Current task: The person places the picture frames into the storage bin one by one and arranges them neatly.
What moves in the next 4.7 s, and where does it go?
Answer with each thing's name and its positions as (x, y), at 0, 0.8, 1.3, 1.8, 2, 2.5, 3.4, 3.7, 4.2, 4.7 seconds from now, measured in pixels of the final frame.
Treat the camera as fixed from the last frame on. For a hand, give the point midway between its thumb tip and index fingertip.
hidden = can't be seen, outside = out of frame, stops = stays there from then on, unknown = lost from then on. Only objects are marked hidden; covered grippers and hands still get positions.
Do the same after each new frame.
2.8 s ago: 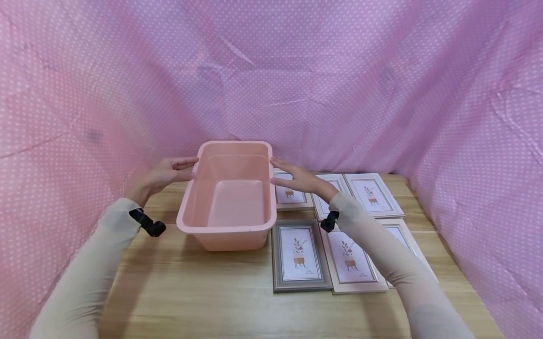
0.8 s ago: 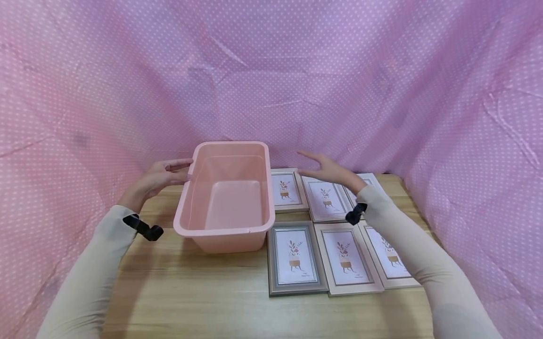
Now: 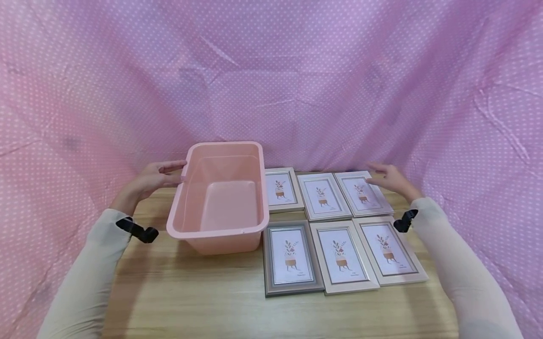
white picture frame: (362, 193) (362, 193) (362, 193) (362, 193) (362, 191) (363, 190) (365, 187) (364, 184) (364, 181) (359, 171)
right hand: (366, 172) (380, 184) (375, 187) (377, 189) (378, 189) (379, 188) (380, 178) (380, 174) (382, 170) (381, 162)

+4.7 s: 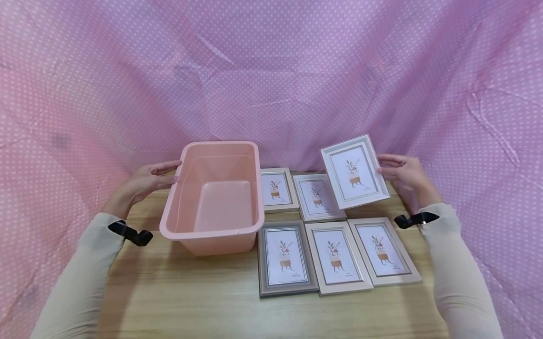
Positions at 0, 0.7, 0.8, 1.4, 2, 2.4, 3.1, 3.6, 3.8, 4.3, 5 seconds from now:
white picture frame: (354, 172) (331, 162) (328, 160) (306, 147) (277, 134) (269, 125) (230, 131) (219, 146) (217, 148) (214, 153) (215, 156)
right hand: (376, 163) (357, 156) (354, 154) (331, 142) (304, 126) (296, 116) (254, 121) (236, 134) (232, 135) (226, 140) (228, 143)

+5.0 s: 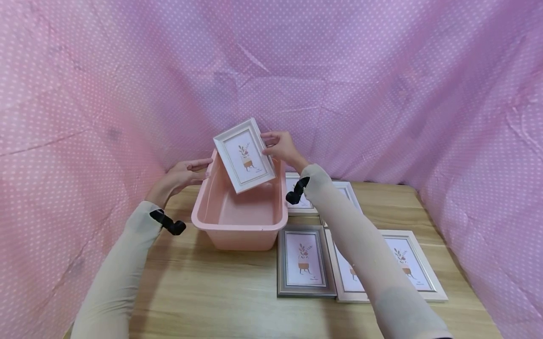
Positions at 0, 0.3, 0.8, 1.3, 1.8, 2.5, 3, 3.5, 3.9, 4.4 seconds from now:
white picture frame: (244, 156) (244, 157) (245, 162) (247, 165) (251, 168) (252, 170) stops
right hand: (258, 144) (260, 146) (259, 153) (259, 148) (266, 146) (269, 149) (270, 148) (272, 147) (272, 145) (277, 144)

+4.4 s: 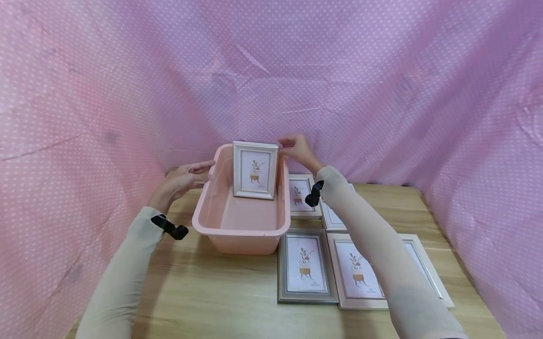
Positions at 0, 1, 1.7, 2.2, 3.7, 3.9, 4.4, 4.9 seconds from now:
right hand: (277, 146) (323, 163) (356, 181) (356, 187) (348, 190) (349, 189) stops

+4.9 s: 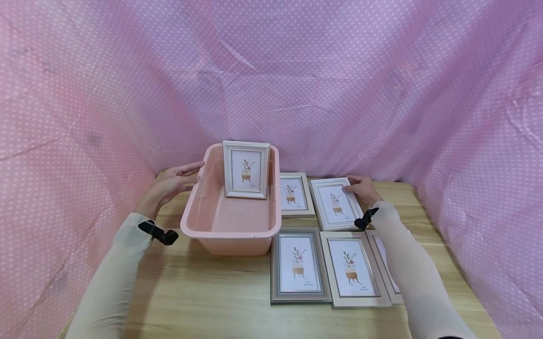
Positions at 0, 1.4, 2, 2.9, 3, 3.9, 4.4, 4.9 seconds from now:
white picture frame: (336, 203) (341, 197) (341, 197) (341, 198) (342, 198) (341, 197) (341, 192) (343, 187)
right hand: (344, 184) (351, 169) (353, 167) (356, 167) (356, 167) (354, 166) (356, 162) (357, 157)

